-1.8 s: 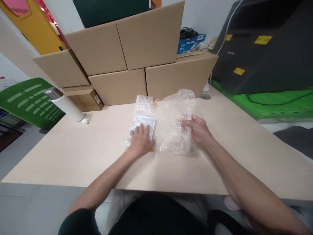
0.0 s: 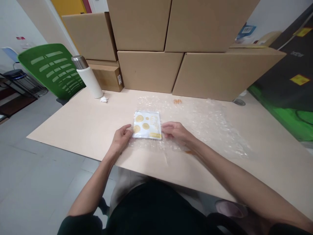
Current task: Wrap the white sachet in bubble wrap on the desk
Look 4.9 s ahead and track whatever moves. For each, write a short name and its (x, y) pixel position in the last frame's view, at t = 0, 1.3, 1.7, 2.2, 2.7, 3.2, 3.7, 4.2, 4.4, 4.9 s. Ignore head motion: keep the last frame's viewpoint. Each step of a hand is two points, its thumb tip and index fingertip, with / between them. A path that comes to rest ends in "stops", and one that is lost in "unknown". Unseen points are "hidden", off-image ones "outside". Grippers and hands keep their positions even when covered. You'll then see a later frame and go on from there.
white sachet with yellow dots: (148, 125) (174, 125) (176, 127) (218, 140) (205, 132) (203, 130) (207, 134) (212, 139) (204, 136) (181, 121)
clear bubble wrap sheet: (183, 127) (201, 130) (203, 131) (222, 131) (206, 132) (206, 128) (209, 131) (215, 143) (206, 142) (184, 127)
left hand: (134, 131)/(131, 125) (178, 145)/(184, 142) (166, 131)/(156, 119) (225, 150)/(227, 134) (221, 161)/(222, 145) (221, 157)/(221, 134) (222, 153)/(214, 124) (196, 119)/(199, 110) (192, 123)/(187, 108) (174, 113)/(170, 106)
right hand: (161, 130)/(161, 128) (188, 142)/(182, 139) (181, 129)/(181, 139) (222, 135)/(206, 135) (229, 143)/(227, 137) (219, 132)/(219, 132) (211, 130)/(210, 130) (229, 142)/(216, 133) (223, 130)/(213, 124) (183, 121)/(184, 110)

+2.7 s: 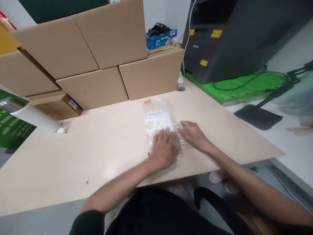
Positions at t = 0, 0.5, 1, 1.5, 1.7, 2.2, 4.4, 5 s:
white sachet with yellow dots: (159, 128) (157, 127) (157, 130) (152, 135) (149, 135) (141, 126) (139, 121) (123, 123)
clear bubble wrap sheet: (161, 127) (158, 124) (156, 127) (153, 139) (149, 141) (144, 130) (138, 125) (130, 117)
left hand: (177, 147)/(174, 133) (175, 144)/(169, 125) (170, 142)/(158, 120) (129, 127)/(138, 115) (127, 132)/(132, 116) (131, 121)/(128, 116) (144, 144)/(136, 123) (112, 125)/(115, 121)
right hand: (178, 129)/(178, 124) (167, 124)/(169, 123) (155, 127)/(158, 126) (158, 135)/(154, 129) (152, 127)/(151, 123) (138, 126)/(139, 115) (143, 130)/(146, 112) (143, 117)/(144, 109)

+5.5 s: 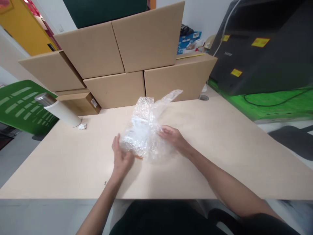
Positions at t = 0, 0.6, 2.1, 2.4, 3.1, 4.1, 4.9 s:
white sachet with yellow dots: (136, 136) (145, 133) (122, 147) (122, 147) (123, 147) (145, 139) (144, 137)
clear bubble wrap sheet: (148, 129) (162, 131) (159, 136) (160, 138) (157, 135) (160, 133) (159, 130)
left hand: (131, 149)/(122, 135) (145, 154)/(142, 139) (111, 155)/(107, 162) unknown
right hand: (160, 132)/(158, 132) (178, 132)/(178, 132) (192, 137)/(195, 137) (194, 134)/(197, 129) (128, 151)/(128, 153) (162, 140)/(159, 135) (143, 140)/(141, 132)

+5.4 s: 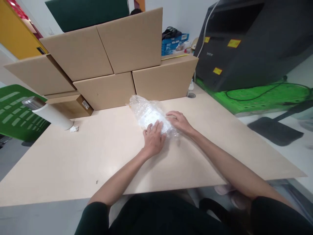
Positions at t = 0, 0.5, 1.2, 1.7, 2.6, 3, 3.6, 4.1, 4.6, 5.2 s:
white sachet with yellow dots: (155, 123) (153, 123) (149, 135) (146, 133) (147, 132) (146, 133) (147, 131) (145, 129) (132, 129) (148, 138)
clear bubble wrap sheet: (154, 119) (152, 120) (151, 139) (149, 138) (150, 138) (150, 138) (151, 134) (151, 132) (149, 120) (167, 135)
left hand: (164, 134)/(162, 123) (163, 137)/(164, 128) (130, 127)/(142, 127) (141, 134)/(136, 122) (143, 146)/(138, 123) (144, 145)/(143, 126) (147, 143)/(146, 126) (145, 135)/(150, 128) (121, 129)/(123, 125) (124, 141)/(124, 140)
right hand: (166, 118)/(165, 117) (151, 118)/(156, 116) (151, 120)/(154, 122) (147, 130)/(145, 121) (152, 142)/(148, 120) (152, 141)/(144, 131) (156, 124)/(154, 116) (158, 129)/(160, 120) (182, 108)/(187, 107) (201, 112)/(204, 107)

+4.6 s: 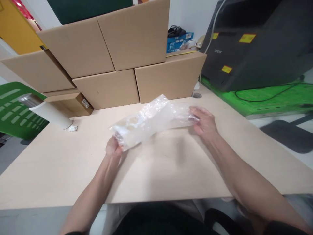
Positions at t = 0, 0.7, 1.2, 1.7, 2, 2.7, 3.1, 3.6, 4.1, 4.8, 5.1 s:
white sachet with yellow dots: (133, 129) (150, 140) (150, 140) (149, 145) (142, 145) (122, 149) (122, 149) (123, 145) (149, 144) (174, 141) (182, 135)
clear bubble wrap sheet: (152, 121) (170, 137) (170, 142) (160, 143) (160, 143) (160, 143) (161, 143) (160, 140) (169, 133) (179, 128) (178, 128)
left hand: (121, 129)/(123, 125) (123, 143)/(124, 142) (115, 151)/(115, 144) (126, 165)/(125, 155) (126, 166)/(125, 155) (105, 163)/(107, 159) (104, 161)/(105, 157) (117, 155)/(121, 153) (168, 162)/(164, 157) (184, 148)/(174, 127) (204, 153)/(196, 137)
right hand: (188, 108)/(193, 108) (209, 113)/(212, 108) (215, 106)/(218, 99) (159, 141)/(159, 129) (147, 139)/(153, 139) (129, 144)/(132, 145) (127, 151)/(125, 145) (130, 149)/(126, 149) (163, 145)/(160, 138) (178, 139)/(169, 137) (203, 141)/(197, 137)

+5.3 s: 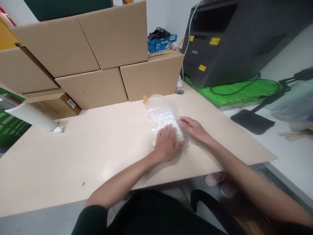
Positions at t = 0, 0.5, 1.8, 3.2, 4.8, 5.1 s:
white sachet with yellow dots: (165, 127) (159, 128) (137, 132) (138, 132) (100, 145) (104, 148)
clear bubble wrap sheet: (165, 123) (161, 130) (141, 137) (141, 137) (123, 137) (121, 141)
left hand: (183, 141)/(177, 129) (165, 132)/(164, 123) (135, 143)/(129, 121) (132, 142)/(137, 131) (87, 151)/(78, 145) (93, 164)/(88, 152)
right hand: (178, 122)/(177, 121) (156, 126)/(158, 122) (141, 142)/(138, 121) (143, 139)/(138, 129) (156, 114)/(160, 110) (143, 122)/(143, 123)

